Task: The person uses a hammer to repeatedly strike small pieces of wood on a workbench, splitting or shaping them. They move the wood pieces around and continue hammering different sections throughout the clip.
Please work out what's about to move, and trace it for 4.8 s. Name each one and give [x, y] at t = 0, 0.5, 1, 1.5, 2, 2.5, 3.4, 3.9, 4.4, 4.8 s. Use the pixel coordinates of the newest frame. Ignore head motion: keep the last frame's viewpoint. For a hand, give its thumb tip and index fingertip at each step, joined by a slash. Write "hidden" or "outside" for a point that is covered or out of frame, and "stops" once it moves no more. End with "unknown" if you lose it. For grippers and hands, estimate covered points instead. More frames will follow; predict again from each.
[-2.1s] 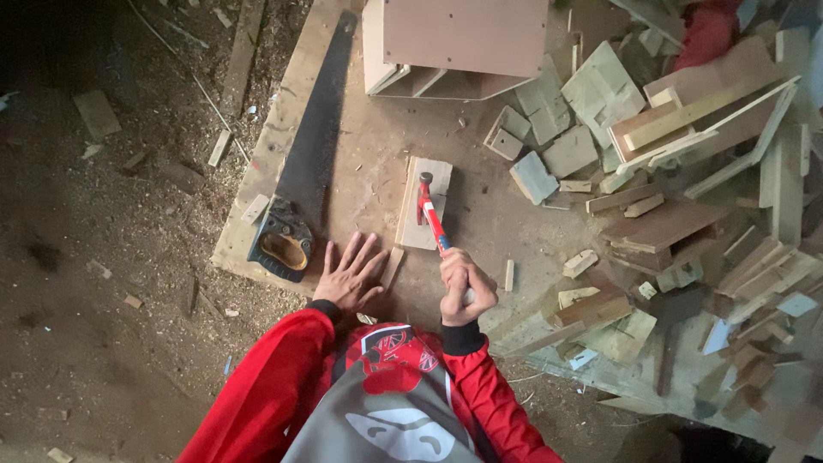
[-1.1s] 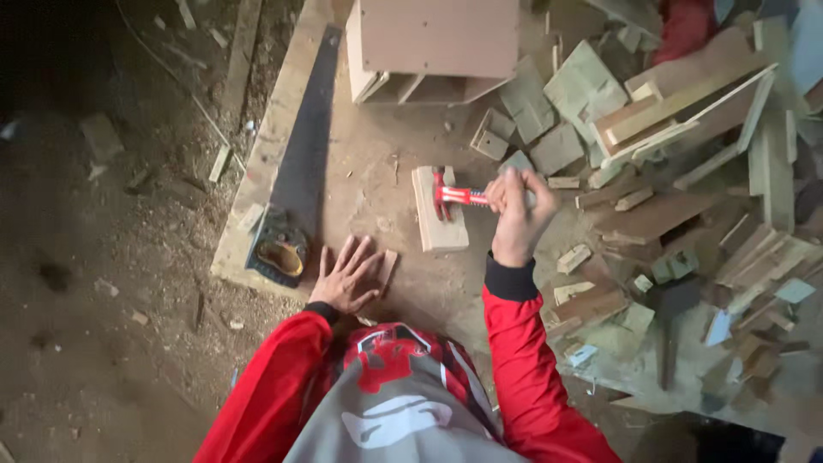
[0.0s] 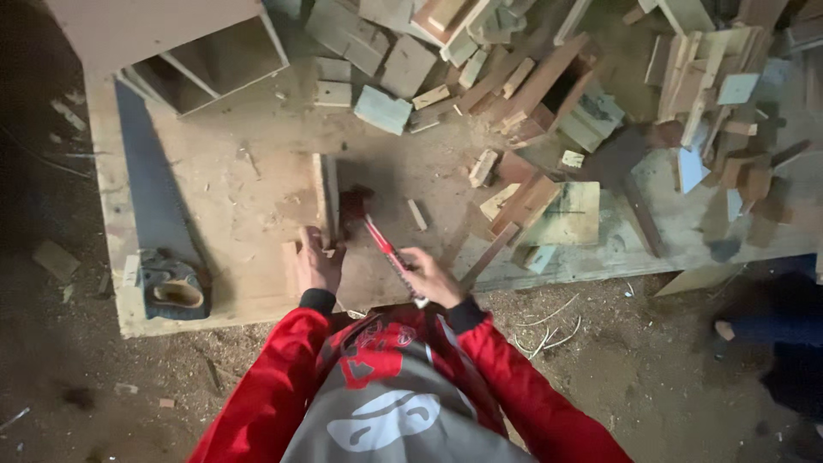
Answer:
red claw hammer: [381, 240] [406, 227] [460, 230] [441, 240] [357, 248] [349, 220] [338, 221] [352, 220] [345, 218] [366, 231]
pale rectangular wood block: [327, 199] [316, 216] [340, 215] [331, 220] [318, 225] [321, 223] [317, 211] [319, 221] [319, 213] [314, 225]
left hand: [345, 241]/[320, 230] [313, 250]/[306, 240] [344, 256]/[334, 230] [321, 247]/[315, 236] [308, 252]/[298, 251] [310, 247]/[295, 251] [303, 239]/[296, 244] [301, 239]/[291, 248] [300, 239]/[291, 245] [304, 252]/[283, 254]
right hand: [404, 273]/[402, 254] [419, 268]/[431, 267] [461, 255]/[467, 260] [437, 260]/[448, 269] [366, 261]/[381, 265] [357, 249]/[367, 255] [353, 244]/[371, 251] [359, 243]/[372, 257] [361, 245]/[372, 249] [371, 246]/[381, 252]

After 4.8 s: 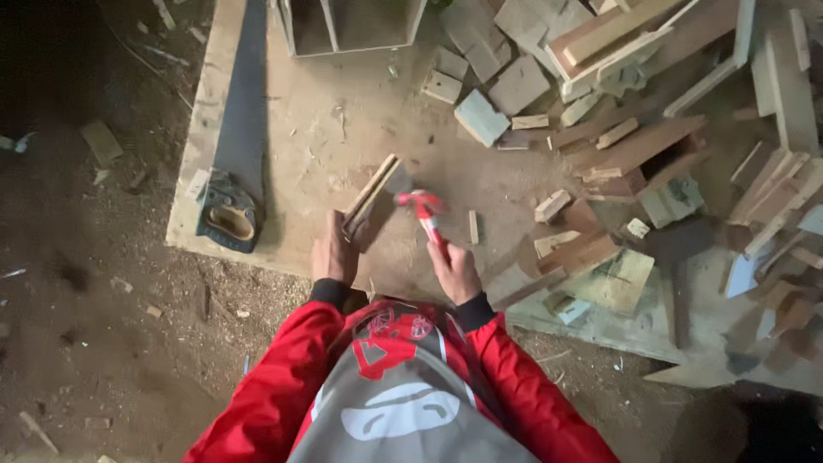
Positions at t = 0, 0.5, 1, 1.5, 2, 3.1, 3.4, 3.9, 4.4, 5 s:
red claw hammer: [428, 221] [471, 218] [464, 243] [395, 252] [393, 236] [348, 264] [349, 256] [355, 263] [349, 258] [352, 247]
pale rectangular wood block: [377, 199] [387, 218] [393, 277] [351, 282] [345, 245] [350, 241] [350, 237] stops
left hand: [363, 222]/[342, 218] [358, 243]/[355, 227] [349, 289]/[346, 268] [298, 278]/[304, 275] [304, 214]/[296, 220] [315, 205]/[306, 207] stops
right hand: [430, 237]/[434, 246] [457, 238]/[462, 243] [441, 276]/[447, 269] [393, 279]/[403, 269] [378, 259]/[390, 267] [348, 288]/[360, 294] [350, 280]/[357, 288] [353, 284]/[365, 279] [351, 281]/[362, 285] [353, 275]/[362, 280]

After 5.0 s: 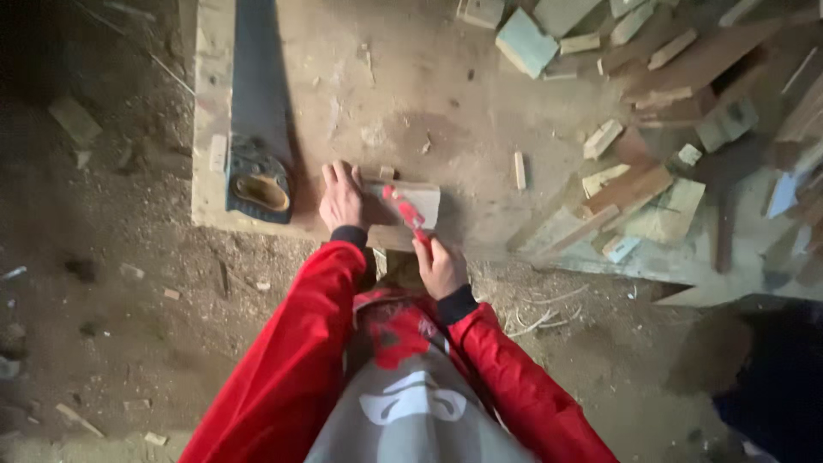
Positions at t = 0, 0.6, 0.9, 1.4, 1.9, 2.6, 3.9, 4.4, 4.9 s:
red claw hammer: [411, 219] [407, 231] [409, 257] [402, 232] [398, 245] [393, 227] [408, 237] [433, 230] [427, 209]
pale rectangular wood block: [399, 203] [395, 214] [398, 214] [398, 218] [400, 223] [394, 208] [395, 218] [383, 218] [394, 209]
thin wood strip: [386, 174] [386, 174] [386, 174] [386, 174] [386, 174] [386, 174] [386, 174] [419, 187] [453, 200]
left hand: [359, 174]/[349, 175] [365, 234]/[359, 192] [363, 233]/[359, 192] [361, 234]/[357, 190] [358, 233]/[358, 191] [357, 227]/[361, 185] [357, 223]/[342, 186] [372, 239]/[350, 218] [385, 231]/[376, 223]
right hand: [418, 248]/[424, 252] [416, 254]/[426, 262] [419, 268]/[425, 265] [415, 252]/[429, 257] [409, 258]/[424, 263] [409, 256]/[420, 258] [415, 254]/[429, 263] [420, 256]/[440, 246] [410, 251]/[433, 219]

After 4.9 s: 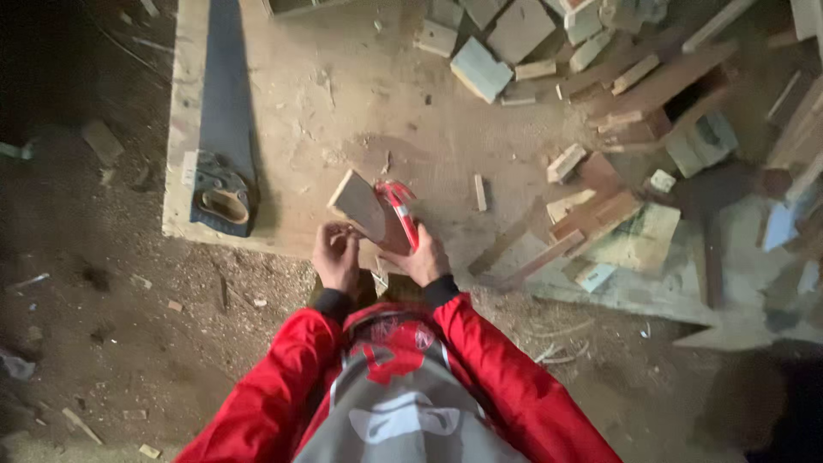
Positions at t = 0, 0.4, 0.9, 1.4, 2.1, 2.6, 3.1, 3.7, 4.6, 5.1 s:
red claw hammer: [403, 215] [462, 219] [525, 228] [519, 236] [525, 228] [535, 210] [530, 233] [467, 236] [416, 198] [411, 192]
pale rectangular wood block: [368, 213] [440, 219] [505, 216] [513, 219] [506, 209] [504, 210] [491, 222] [361, 199] [377, 192] [376, 191]
thin wood strip: [423, 207] [458, 212] [558, 212] [580, 205] [562, 187] [563, 192] [548, 211] [374, 188] [365, 183] [359, 183]
left hand: [356, 234]/[347, 226] [427, 220]/[427, 192] [492, 216]/[495, 194] [537, 210]/[509, 196] [501, 160]/[470, 198] [474, 117]/[513, 131] [462, 164]/[472, 160] [354, 221]/[348, 214] [348, 226]/[325, 176] [348, 228]/[325, 176]
right hand: [385, 255]/[410, 225] [452, 250]/[444, 241] [506, 258]/[503, 248] [493, 266]/[490, 251] [513, 262]/[490, 245] [513, 270]/[502, 242] [513, 289]/[494, 258] [450, 263]/[447, 264] [405, 232]/[408, 231] [404, 231]/[409, 233]

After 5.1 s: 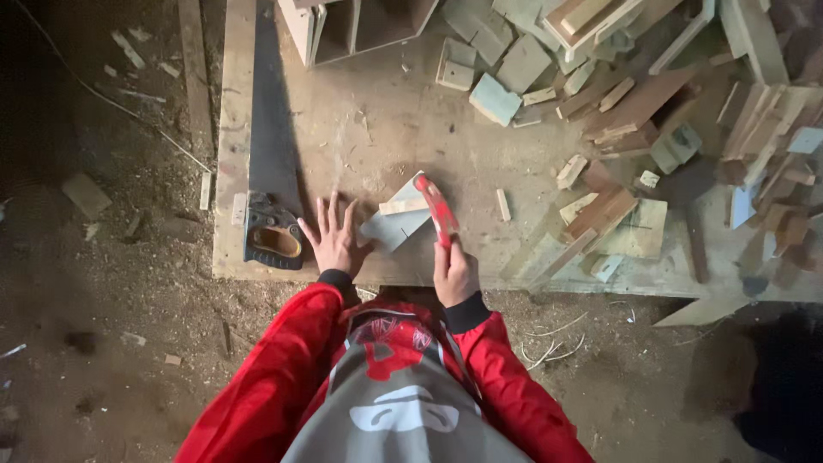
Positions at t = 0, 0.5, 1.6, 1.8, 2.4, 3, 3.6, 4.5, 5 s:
red claw hammer: [438, 212] [439, 210] [423, 221] [422, 217] [451, 220] [435, 207] [443, 227] [426, 223] [421, 220]
left hand: [374, 250]/[354, 202] [377, 246]/[364, 198] [388, 248]/[377, 203] [387, 250]/[377, 204] [383, 251]/[383, 212] [390, 252]/[380, 211] [389, 252]/[374, 205] [385, 249]/[368, 203] [379, 246]/[376, 202]
right hand: [436, 247]/[438, 250] [440, 243]/[443, 246] [426, 245]/[432, 253] [424, 242]/[430, 250] [440, 241]/[441, 233] [437, 236]/[443, 241] [443, 245]/[448, 253] [426, 247]/[432, 249] [424, 243]/[433, 248]

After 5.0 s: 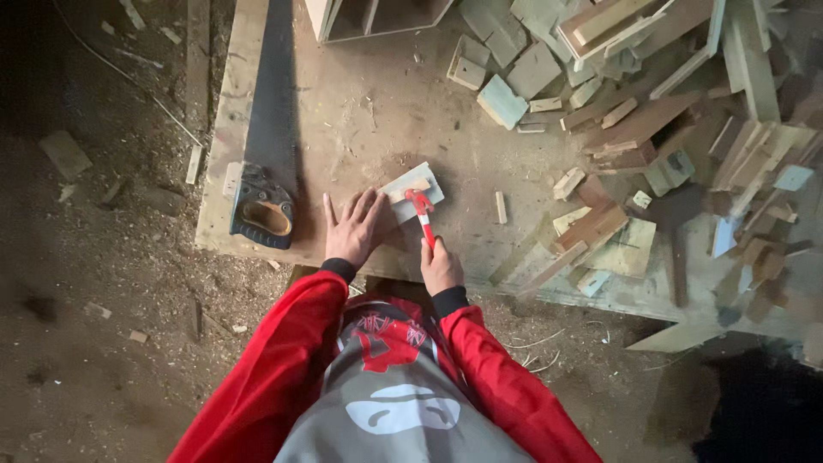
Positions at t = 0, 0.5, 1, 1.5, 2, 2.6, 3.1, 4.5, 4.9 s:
red claw hammer: [423, 216] [426, 212] [422, 213] [452, 235] [476, 261] [519, 273] [513, 310] [591, 317] [603, 313]
pale rectangular wood block: [408, 195] [410, 199] [411, 195] [408, 201] [408, 215] [397, 237] [417, 239] [557, 274] [584, 267]
thin wood strip: [405, 192] [405, 195] [405, 192] [400, 194] [403, 203] [397, 226] [421, 231] [562, 264] [587, 254]
left hand: [380, 238]/[381, 193] [381, 234]/[379, 187] [378, 236]/[371, 184] [392, 245]/[386, 210] [400, 251]/[389, 221] [389, 270]/[379, 228] [393, 259]/[410, 222] [538, 291]/[556, 256] [561, 282]/[581, 249]
right hand: [424, 240]/[432, 246] [427, 238]/[432, 242] [417, 234]/[425, 241] [449, 256]/[448, 263] [476, 288]/[472, 291] [516, 292]/[511, 297] [511, 324]/[502, 327] [589, 332]/[581, 331] [603, 328]/[595, 325]

